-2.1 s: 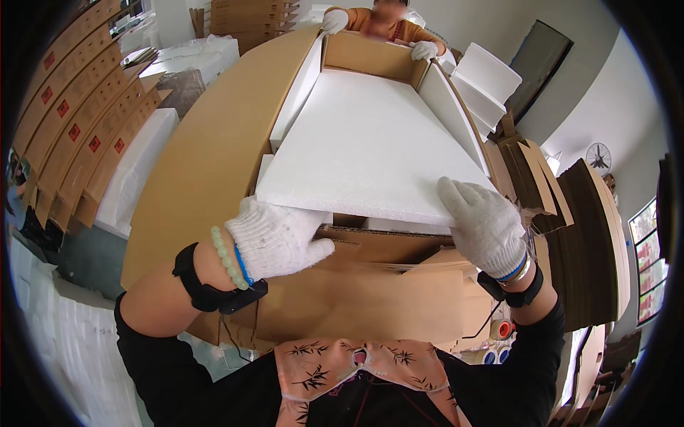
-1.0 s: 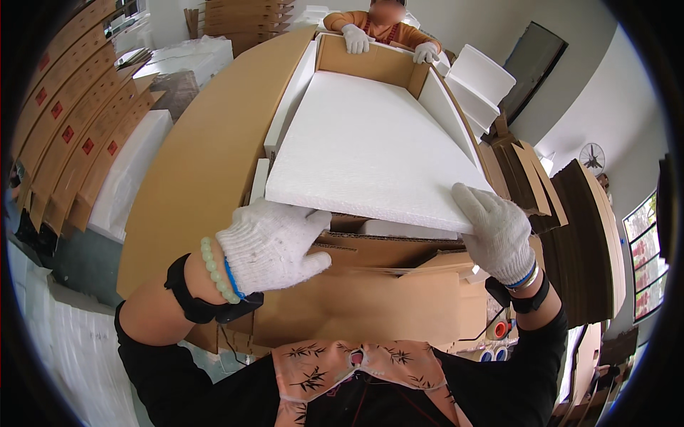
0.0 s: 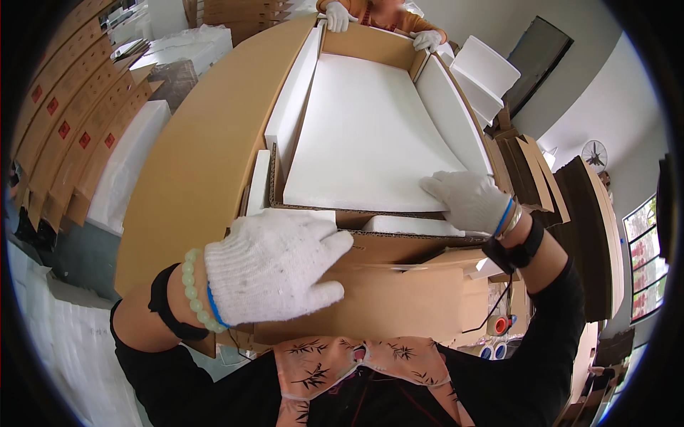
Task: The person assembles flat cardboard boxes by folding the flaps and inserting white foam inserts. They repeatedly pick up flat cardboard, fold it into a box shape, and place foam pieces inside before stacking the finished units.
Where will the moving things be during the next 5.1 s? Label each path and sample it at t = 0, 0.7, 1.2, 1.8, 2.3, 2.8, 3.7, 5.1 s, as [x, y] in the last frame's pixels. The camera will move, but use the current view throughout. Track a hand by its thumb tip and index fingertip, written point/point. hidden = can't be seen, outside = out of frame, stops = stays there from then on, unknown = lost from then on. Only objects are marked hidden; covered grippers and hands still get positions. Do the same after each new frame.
large white foam sheet: [363, 133] [363, 135] [364, 130] [364, 129] [369, 129] [353, 115] [384, 128] hidden
left hand: [326, 287]/[329, 242] [276, 310]/[279, 264] [366, 375]/[375, 334] [164, 382]/[151, 354] [158, 357]/[154, 334] [171, 364]/[164, 341] [278, 354]/[275, 349] [293, 374]/[283, 371]
right hand: [448, 207]/[431, 188] [441, 219]/[398, 201] [444, 219]/[443, 219] [431, 232]/[430, 231] [442, 234]/[445, 234] [335, 212]/[337, 205] [516, 332]/[518, 327] [495, 283]/[503, 275]

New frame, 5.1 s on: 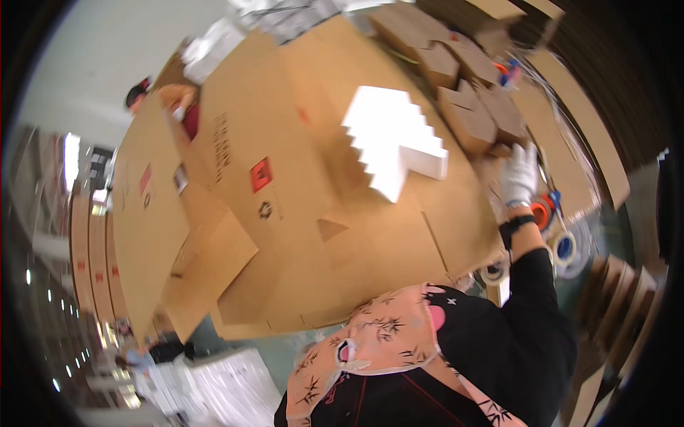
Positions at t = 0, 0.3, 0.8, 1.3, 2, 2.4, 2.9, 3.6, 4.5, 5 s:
printed cardboard box with lid: [262, 149] [262, 149] [262, 149] [270, 171] [264, 157] [259, 158] [243, 186] [239, 182] stops
folded cardboard corner piece: hidden hidden hidden hidden hidden [317, 170] [333, 190] [338, 181] [329, 188] [333, 188]
left hand: [318, 344]/[316, 342] [274, 335]/[264, 335] [266, 312]/[245, 305] [254, 299]/[238, 290] [252, 302]/[234, 292] [224, 301]/[224, 292] [197, 310]/[199, 305] [200, 309]/[208, 303] [195, 305]/[203, 299] [193, 306]/[202, 299]
right hand: [510, 162]/[517, 145] [521, 158]/[528, 149] [550, 152]/[564, 147] [478, 168]/[495, 150] [380, 239]/[378, 226] [343, 181]/[343, 172] [333, 184]/[335, 170] [339, 179]/[343, 166] [332, 184]/[337, 173] [335, 182]/[340, 171]

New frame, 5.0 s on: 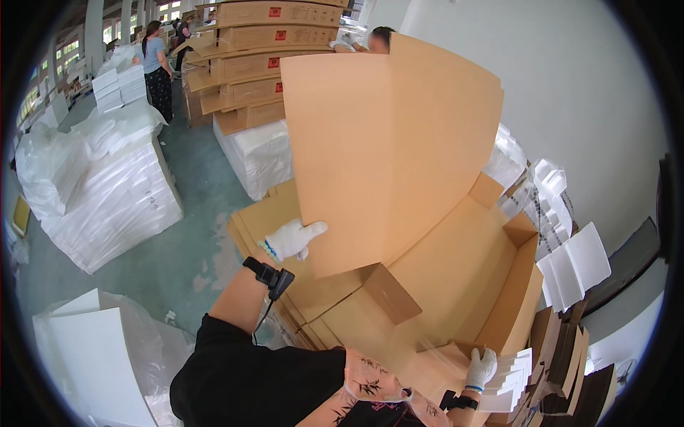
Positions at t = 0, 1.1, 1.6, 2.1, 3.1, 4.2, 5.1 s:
printed cardboard box with lid: [449, 256] [444, 267] [448, 260] [452, 247] [446, 247] [455, 277] [468, 277]
folded cardboard corner piece: [467, 349] [462, 358] [462, 360] [413, 289] [411, 304] [441, 355] hidden
left hand: [325, 224]/[323, 226] [309, 252]/[303, 263] [363, 277]/[370, 259] [375, 267]/[375, 251] [385, 285]/[384, 278] [351, 255]/[363, 244] [347, 335]/[361, 317]
right hand: [475, 352]/[482, 352] [474, 355]/[479, 363] [474, 356]/[479, 364] [429, 275]/[435, 285] [434, 294]/[432, 284] outside outside

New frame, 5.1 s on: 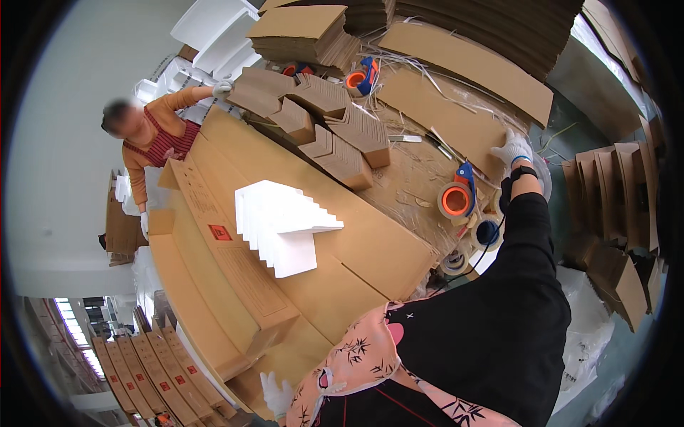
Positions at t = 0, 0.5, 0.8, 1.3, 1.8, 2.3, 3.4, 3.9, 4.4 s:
flat cardboard strip: [444, 112] [447, 116] [474, 126] [648, 194] [446, 136] [217, 326] [231, 315] [218, 279] [189, 263]
bunch of white plastic straps: [427, 73] [427, 73] [427, 73] [427, 73] [427, 73] [427, 73] [641, 226] hidden hidden
left hand: [286, 385]/[272, 376] [281, 379]/[270, 371] [274, 363]/[266, 353] [279, 333]/[276, 322] [263, 322]/[264, 289] [207, 365]/[203, 351] [210, 350]/[210, 338] [225, 344]/[209, 334] [249, 352]/[234, 342]
right hand: [495, 151]/[509, 128] [501, 142]/[509, 134] [538, 158]/[539, 146] [647, 260]/[649, 256] [563, 271]/[563, 244] [482, 158]/[494, 122] [650, 251]/[653, 252] [324, 346]/[303, 306] [199, 302]/[189, 294]

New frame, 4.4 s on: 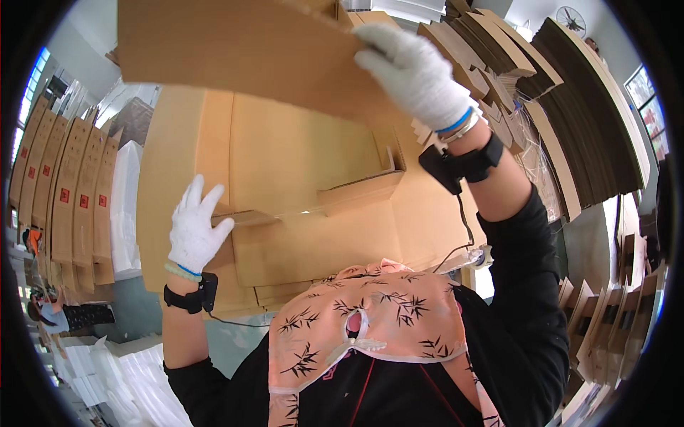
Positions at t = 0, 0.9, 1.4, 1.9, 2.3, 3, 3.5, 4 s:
printed cardboard box with lid: [294, 155] [276, 137] [290, 130] [292, 126] [286, 129] [263, 127] [286, 130] [292, 109]
flat cardboard strip: [256, 53] [302, 211] [317, 218] stops
white foam corner piece: [459, 144] [459, 144] [467, 144] [490, 172] [337, 66] [215, 180] stops
white foam corner piece: [448, 121] [448, 121] [457, 135] [485, 153] [346, 47] [234, 181] [355, 155] [367, 142]
left hand: [225, 219]/[218, 187] [214, 228]/[210, 214] [217, 226]/[210, 209] [217, 230]/[215, 218] [218, 229]/[216, 217] [207, 231]/[203, 209] [203, 229]/[202, 208] [191, 226]/[190, 207]
right hand: [364, 58]/[356, 38] [312, 188]/[313, 181] [459, 130]/[482, 125] [500, 167]/[523, 152] [363, 106]/[378, 62] [234, 180]/[234, 165] [371, 157]/[357, 150] [462, 209]/[467, 195]

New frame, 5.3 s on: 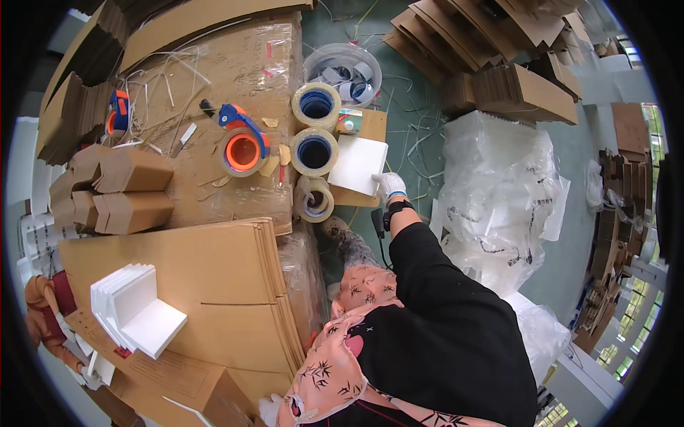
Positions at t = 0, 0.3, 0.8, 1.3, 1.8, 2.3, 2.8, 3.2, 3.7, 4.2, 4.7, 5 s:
small white foam square: [358, 164] [386, 153] outside [215, 414] [203, 408] hidden hidden hidden hidden hidden hidden hidden
strapped bundle of cardboard strips: [524, 94] [524, 94] [524, 94] [524, 94] [524, 94] [524, 94] [524, 94] [530, 114] [524, 128] [542, 135] [545, 142] [535, 132]
left hand: [276, 396]/[272, 401] [269, 396]/[265, 394] [297, 390]/[281, 391] [307, 392]/[293, 392] [292, 375]/[278, 372] [400, 288]/[401, 269] [462, 167]/[464, 157] [443, 130]/[443, 120] [420, 160]/[410, 156] [438, 110]/[428, 107] [510, 102]/[497, 102] [362, 64]/[356, 76]
right hand: [371, 180]/[377, 180] [403, 166]/[407, 157] outside [213, 408]/[209, 410] [315, 331]/[299, 321] [529, 250]/[526, 238] [535, 195]/[529, 189] [535, 135]/[527, 140] [528, 139]/[513, 145] [579, 128]/[572, 134] [591, 109]/[589, 121] [582, 109]/[585, 123]

